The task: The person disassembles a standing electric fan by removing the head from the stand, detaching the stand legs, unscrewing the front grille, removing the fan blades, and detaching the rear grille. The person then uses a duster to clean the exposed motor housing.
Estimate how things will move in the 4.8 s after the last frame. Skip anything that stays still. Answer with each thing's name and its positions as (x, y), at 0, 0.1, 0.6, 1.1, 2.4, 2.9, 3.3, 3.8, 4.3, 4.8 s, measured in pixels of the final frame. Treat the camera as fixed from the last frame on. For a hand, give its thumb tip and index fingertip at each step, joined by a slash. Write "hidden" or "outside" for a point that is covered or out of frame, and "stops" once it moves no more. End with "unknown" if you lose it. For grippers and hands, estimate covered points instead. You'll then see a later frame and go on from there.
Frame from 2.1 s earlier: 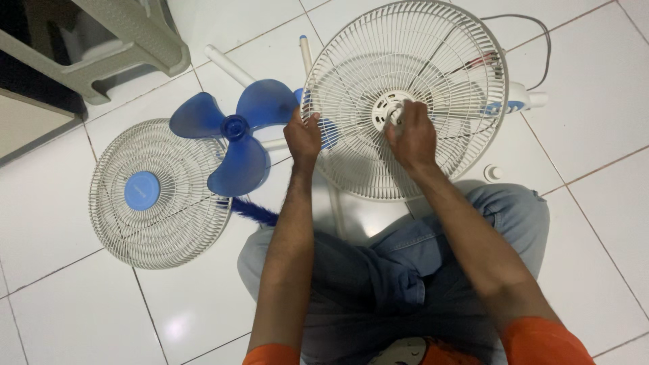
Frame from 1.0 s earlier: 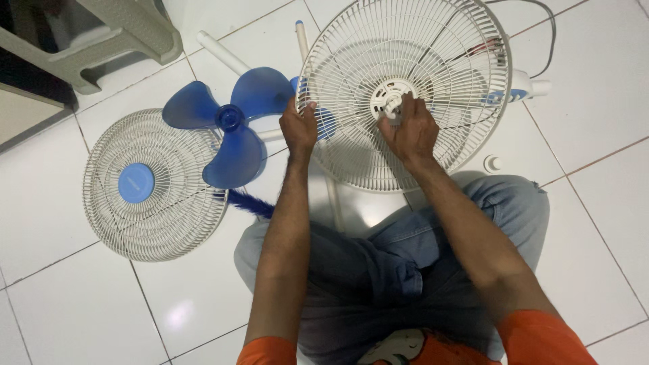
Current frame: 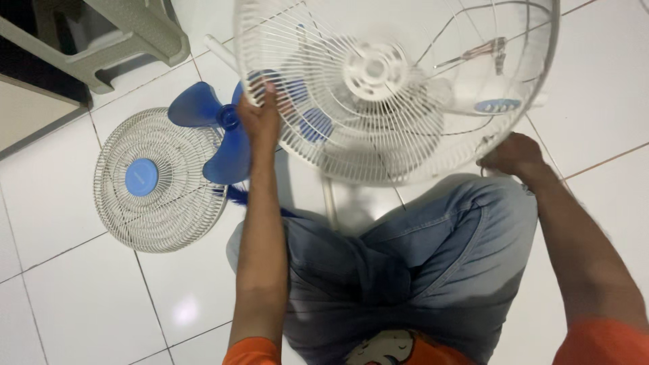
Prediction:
white rear fan grille: (385, 69) (366, 49) (451, 48) (604, 102) (589, 173) (580, 172) stops
left hand: (271, 87)/(267, 82) (257, 84)/(251, 78) (307, 50)/(299, 46) (420, 138)/(404, 122) (369, 121)/(368, 125) (377, 102)/(374, 108) (350, 105)/(350, 109) (327, 144)/(330, 140) (350, 174)/(342, 165) (250, 195)/(245, 219)
right hand: (483, 162)/(493, 150) (479, 161)/(490, 145) (585, 105)/(560, 92) outside/(642, 181) (583, 236)/(571, 222) (613, 255)/(588, 262) (636, 234)/(626, 232) (419, 138)/(421, 130) (376, 108)/(371, 104) (421, 102)/(418, 104)

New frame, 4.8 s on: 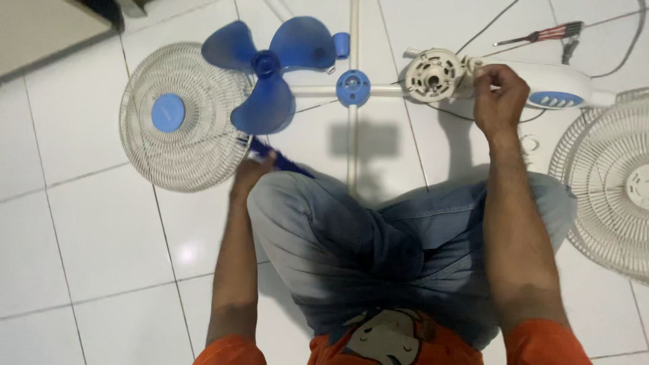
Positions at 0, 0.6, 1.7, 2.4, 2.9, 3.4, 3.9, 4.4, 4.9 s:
fan motor with white control body: (497, 79) (497, 79) (497, 79) (482, 71) (495, 51) (461, 27) (425, 84) (408, 117) (409, 83)
blue feather duster: (282, 160) (299, 167) (496, 98) (480, 39) (498, 0) (507, 24) (463, 71) (435, 76) (552, 61)
left hand: (272, 151)/(264, 175) (293, 164)/(293, 175) (400, 120)/(372, 72) (422, 91)/(416, 79) (425, 71)/(429, 39) (428, 68)/(433, 43) (447, 100)/(440, 70) (428, 88)/(414, 67) (427, 97)/(420, 71)
right hand: (482, 76)/(478, 78) (346, 176)/(352, 166) (500, 141)/(508, 122) (484, 92)/(514, 46) (497, 64)/(534, 27) (449, 54)/(487, 40) (426, 124)/(449, 103) (482, 144)/(489, 127) (570, 130)/(566, 118)

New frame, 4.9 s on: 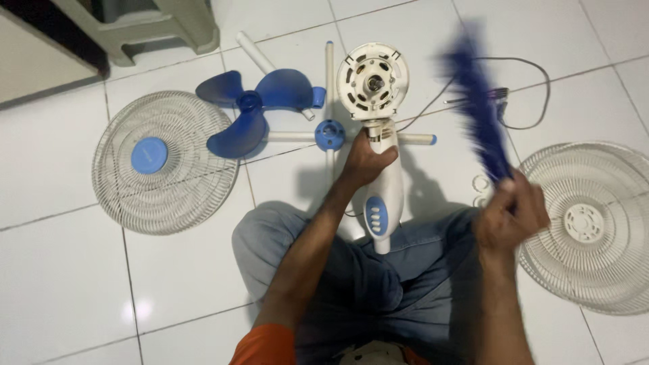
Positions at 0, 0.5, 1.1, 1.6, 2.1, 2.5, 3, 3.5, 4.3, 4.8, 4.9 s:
fan motor with white control body: (379, 140) (386, 143) (384, 134) (391, 133) (412, 136) (435, 164) (445, 178) (377, 150) (377, 157) stops
blue feather duster: (485, 127) (465, 86) (550, 90) (479, 125) (565, 99) (583, 126) (572, 165) (609, 134) (420, 96) (420, 127) (459, 125)
left hand: (395, 151)/(388, 130) (402, 159)/(394, 133) (395, 143)/(377, 125) (396, 150)/(374, 127) (410, 153)/(385, 129) (425, 179)/(409, 144) (426, 197)/(423, 161) (406, 186)/(410, 164) (368, 173)/(391, 157) (363, 169)/(389, 155) (364, 168)/(390, 154)
right hand: (504, 176)/(501, 168) (500, 130)/(499, 129) (557, 154)/(549, 142) (566, 161)/(568, 162) (613, 160)/(613, 156) (634, 138)/(639, 134) (642, 180)/(637, 180) outside/(648, 188) (472, 152)/(475, 145) (471, 168)/(472, 165) (488, 161)/(488, 158)

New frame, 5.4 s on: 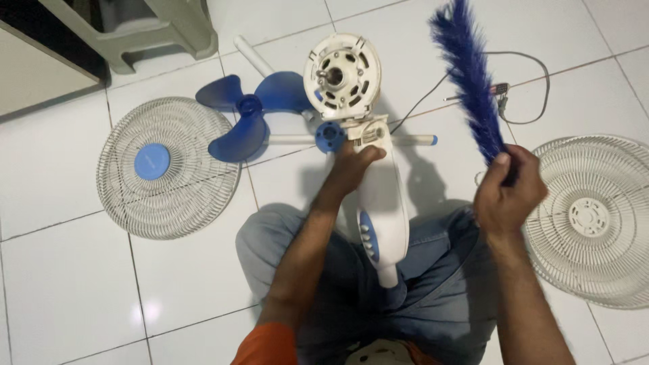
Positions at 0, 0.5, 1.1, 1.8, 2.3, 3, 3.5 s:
fan motor with white control body: (365, 142) (366, 142) (369, 144) (376, 120) (382, 147) stops
blue feather duster: (477, 96) (497, 118) (439, 155) (414, 141) (468, 120) (480, 114) (480, 108)
left hand: (375, 155)/(373, 138) (381, 152)/(378, 136) (391, 152)/(388, 137) (397, 154)/(389, 139) (400, 159)/(388, 136) (396, 157)/(388, 136) (396, 160)/(392, 140)
right hand: (498, 151)/(497, 149) (548, 151)/(543, 152) (511, 161)/(510, 165) (480, 166)/(494, 161) (565, 140)/(560, 141) (514, 159)/(512, 163) (505, 156)/(507, 157)

